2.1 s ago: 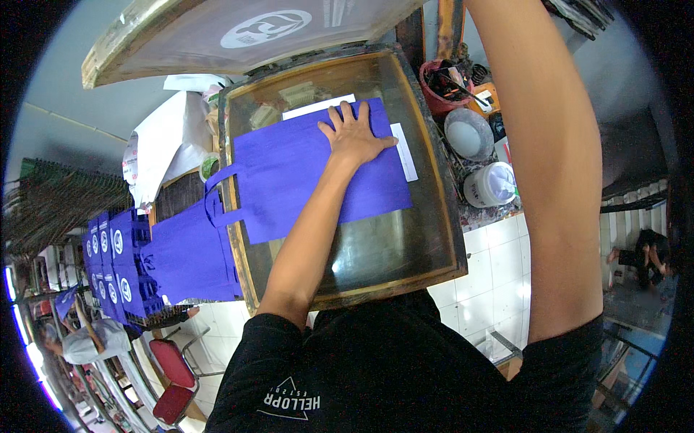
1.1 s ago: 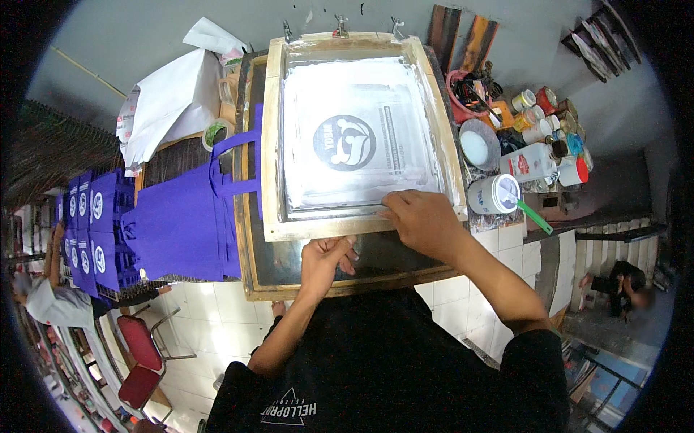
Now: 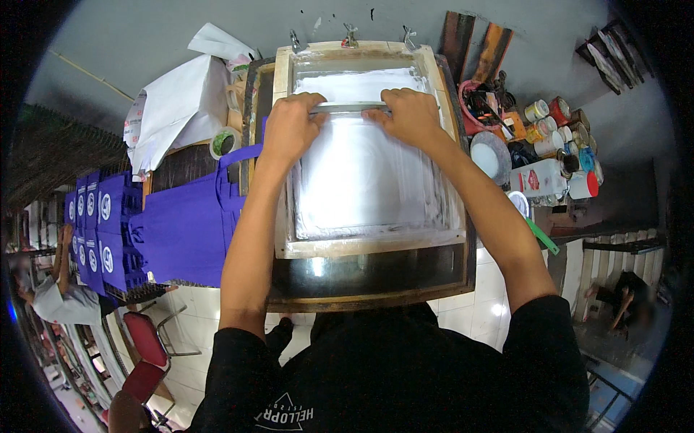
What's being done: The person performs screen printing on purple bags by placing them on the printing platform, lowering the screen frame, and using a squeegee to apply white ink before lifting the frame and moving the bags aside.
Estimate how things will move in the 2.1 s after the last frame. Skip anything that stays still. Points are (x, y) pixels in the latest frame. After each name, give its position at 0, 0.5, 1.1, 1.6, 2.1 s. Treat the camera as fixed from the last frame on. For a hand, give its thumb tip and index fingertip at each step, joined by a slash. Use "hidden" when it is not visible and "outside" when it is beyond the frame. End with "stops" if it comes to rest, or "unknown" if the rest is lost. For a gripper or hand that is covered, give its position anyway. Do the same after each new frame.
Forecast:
wooden screen printing frame: (363, 149) (363, 149) (373, 152) (362, 116) (351, 22)
metal squeegee: (350, 107) (358, 186) (367, 225) (392, 52) hidden
purple tote bag: (247, 162) (247, 162) (247, 162) (346, 181) (325, 166)
left hand: (322, 111)/(321, 97) (326, 193)/(323, 182) (312, 256)/(269, 219) (297, 201)/(300, 185) (257, 173)/(231, 168)
right hand: (364, 116)/(389, 106) (377, 192)/(399, 182) (403, 233)/(406, 218) (458, 84)/(481, 80) outside

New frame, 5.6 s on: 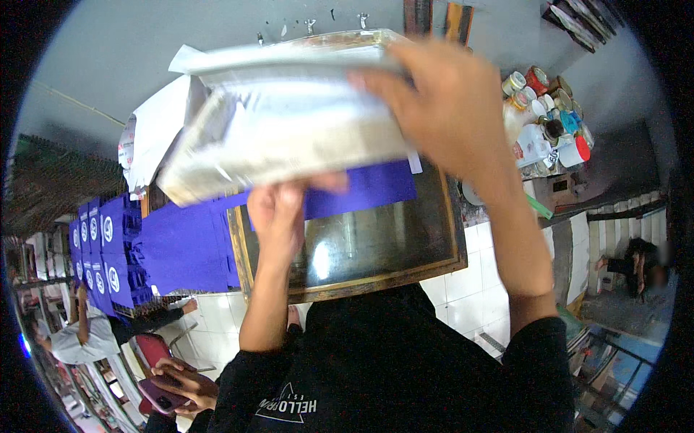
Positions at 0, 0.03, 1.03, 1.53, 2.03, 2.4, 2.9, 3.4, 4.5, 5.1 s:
wooden screen printing frame: (309, 114) (319, 126) (329, 141) (326, 140) (326, 140) (326, 140) (316, 109) (294, 55) hidden hidden
metal squeegee: (309, 68) (318, 99) (310, 76) (306, 98) (321, 159) (330, 212) (311, 147) outside hidden hidden
purple tote bag: (342, 193) (342, 193) (342, 193) (342, 193) (342, 193) (342, 193) (323, 167) (298, 135) (138, 276) (100, 233)
left hand: (305, 174)/(323, 161) (307, 194)/(324, 186) (322, 246)/(339, 242) (283, 127)/(278, 111) (292, 169)/(289, 162) (309, 234)/(295, 207) (286, 227)/(195, 198) (278, 204)/(267, 184) (131, 270)/(118, 272) (221, 267)/(218, 259)
right hand: (355, 80)/(382, 63) (359, 109)/(387, 90) (323, 79)/(338, 62) (318, 104)/(340, 87) (336, 166)/(360, 149) (361, 213)/(370, 198) (377, 156)/(378, 135) outside unknown

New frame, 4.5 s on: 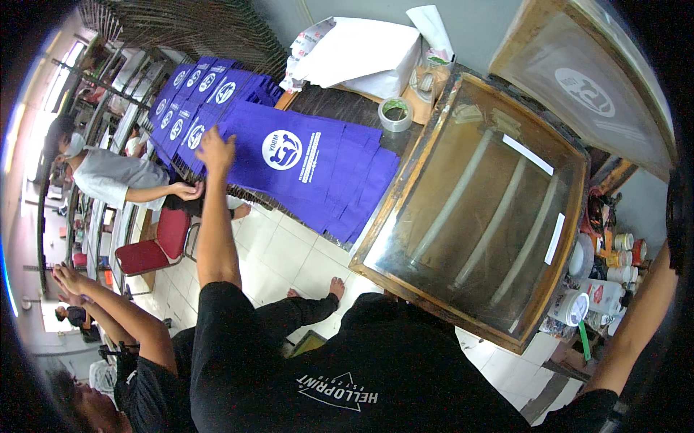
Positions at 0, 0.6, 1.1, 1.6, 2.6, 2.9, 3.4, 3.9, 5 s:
wooden screen printing frame: hidden hidden (589, 90) (578, 83) (591, 97) (591, 107) (525, 191) (523, 191) (518, 191)
metal squeegee: hidden hidden hidden hidden hidden hidden (506, 236) (496, 245) (526, 160)
purple tote bag: (276, 152) (258, 84) stops
purple tote bag: (336, 179) (336, 171) (421, 182) (488, 212) (491, 198) (444, 154) stops
left hand: (239, 136)/(224, 128) (330, 204)/(332, 195) (456, 237)/(457, 226) (529, 235)/(536, 202) (553, 227)/(552, 185) (573, 199)/(567, 167) (467, 261)/(462, 272) (460, 264)/(452, 278) (509, 151)/(515, 137)

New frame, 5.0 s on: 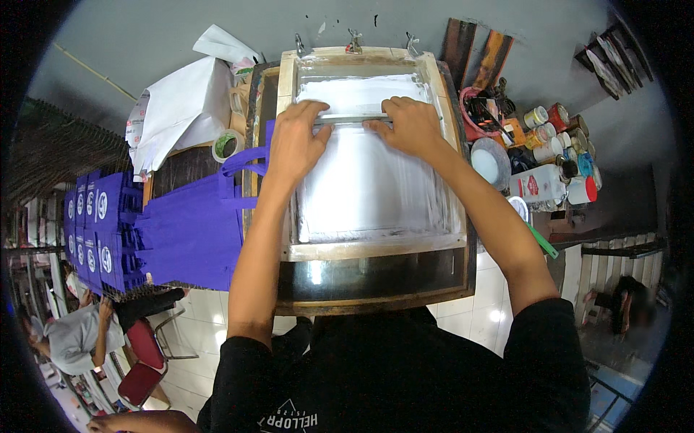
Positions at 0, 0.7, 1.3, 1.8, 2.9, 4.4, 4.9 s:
wooden screen printing frame: (369, 152) (369, 152) (372, 127) (351, 81) hidden outside outside
metal squeegee: (356, 119) (364, 229) (371, 169) (411, 11) hidden hidden hidden
purple tote bag: (249, 173) (249, 173) (302, 170) (354, 169) (179, 241) (116, 265) (116, 265)
purple tote bag: (193, 235) (193, 235) (193, 235) (193, 235) (193, 235) (380, 181) (382, 175)
left hand: (326, 126)/(327, 108) (334, 245)/(331, 224) (325, 226)/(278, 189) (305, 222)/(289, 201) (183, 242)/(168, 229) (430, 169)/(416, 130) (431, 166)/(412, 127)
right hand: (369, 126)/(389, 116) (389, 235)/(401, 221) (445, 184)/(450, 167) (464, 27)/(478, 20) unknown

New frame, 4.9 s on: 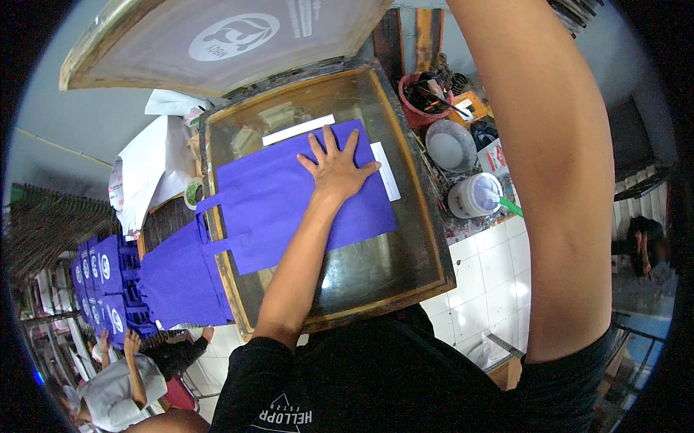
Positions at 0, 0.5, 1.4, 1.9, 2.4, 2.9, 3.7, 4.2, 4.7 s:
wooden screen printing frame: (233, 38) (230, 46) (308, 173) stops
purple tote bag: (304, 197) (206, 214) stops
left hand: (379, 166)/(353, 133) (362, 134)/(326, 105) (295, 287)/(312, 281) (275, 176)/(290, 144) (259, 176)/(268, 165) (256, 159)/(273, 132) (269, 170)/(279, 145) (248, 186)/(260, 159) (261, 214)/(273, 206)

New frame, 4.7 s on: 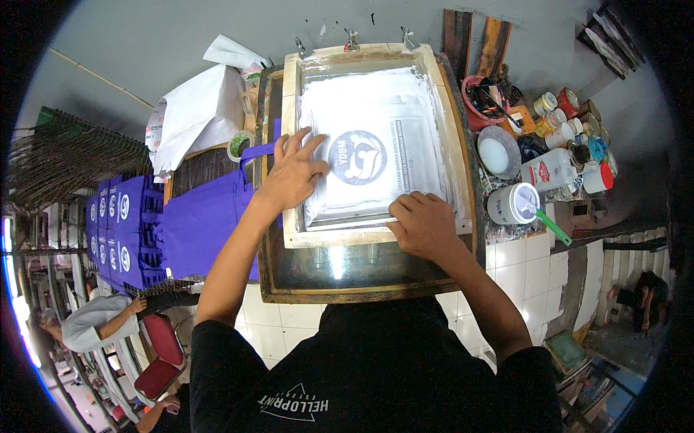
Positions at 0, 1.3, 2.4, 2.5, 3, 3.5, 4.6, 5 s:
metal squeegee: (367, 220) (343, 95) (369, 173) (389, 148) (359, 76) (388, 95) (425, 149) (366, 61)
left hand: (312, 175)/(325, 170) (258, 268)/(277, 278) (253, 273)/(272, 281) (252, 277)/(272, 283) (253, 273)/(270, 280) (286, 262)/(291, 272) (287, 259)/(292, 271) (277, 257)/(287, 272)
right hand: (389, 225)/(397, 215) (349, 97)/(361, 83) (383, 158)/(376, 144) (399, 144)/(390, 136) (374, 77)/(380, 66) (399, 105)/(422, 108) (421, 136)/(437, 153) (390, 74)/(402, 75)

